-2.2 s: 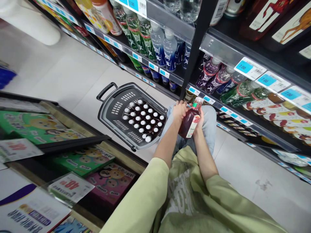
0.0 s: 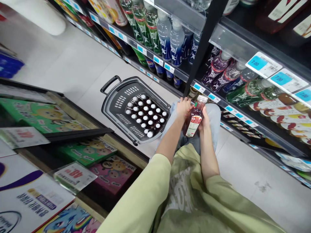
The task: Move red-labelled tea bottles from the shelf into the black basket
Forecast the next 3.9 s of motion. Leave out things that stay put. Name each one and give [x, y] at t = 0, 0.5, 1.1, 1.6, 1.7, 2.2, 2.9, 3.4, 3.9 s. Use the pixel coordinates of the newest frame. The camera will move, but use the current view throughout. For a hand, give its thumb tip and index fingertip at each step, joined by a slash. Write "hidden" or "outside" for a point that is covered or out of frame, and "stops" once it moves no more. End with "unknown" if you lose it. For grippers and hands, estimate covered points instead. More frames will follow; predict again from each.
dark tea bottle with yellow-patterned label: [194, 119] [193, 121] [186, 129] [159, 123] [151, 123] [146, 123] [148, 123] stops
left hand: [189, 104]/[190, 104] [188, 103]/[191, 104] [189, 117]/[181, 116] [154, 122]/[151, 116] [151, 120]/[148, 116] [147, 122]/[147, 117] stops
right hand: [203, 104]/[194, 107] [199, 109]/[190, 109] [183, 121]/[183, 117] [190, 112]/[188, 112] [186, 114]/[186, 113] [184, 115]/[184, 114] stops

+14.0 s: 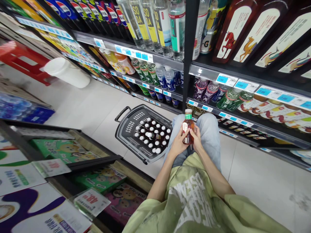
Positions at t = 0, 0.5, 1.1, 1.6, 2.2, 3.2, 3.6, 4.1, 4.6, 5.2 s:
left hand: [189, 142]/[190, 128] [188, 142]/[190, 128] [189, 142]/[183, 126] [186, 141]/[188, 131] [186, 141]/[189, 132] [185, 140]/[186, 128] [187, 141]/[185, 127] [187, 143]/[182, 127] [187, 144]/[185, 128] [189, 144]/[187, 127]

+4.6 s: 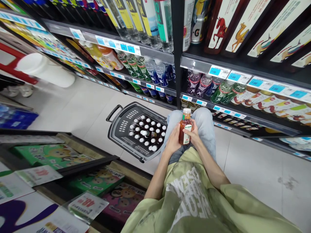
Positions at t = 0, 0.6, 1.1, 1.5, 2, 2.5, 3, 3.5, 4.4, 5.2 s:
amber tea bottle with red horse label: [185, 129] [183, 129] [183, 129] [183, 129] [183, 129] [183, 129] [184, 129] [187, 135] [179, 157] [135, 157]
right hand: [183, 130]/[189, 121] [187, 125]/[189, 122] [186, 125]/[189, 123] [186, 125]/[189, 123] [186, 125]/[189, 123] [187, 125]/[189, 123] [187, 124]/[189, 122] [192, 125]/[180, 128] [176, 159]/[170, 154] [170, 145]/[168, 145]

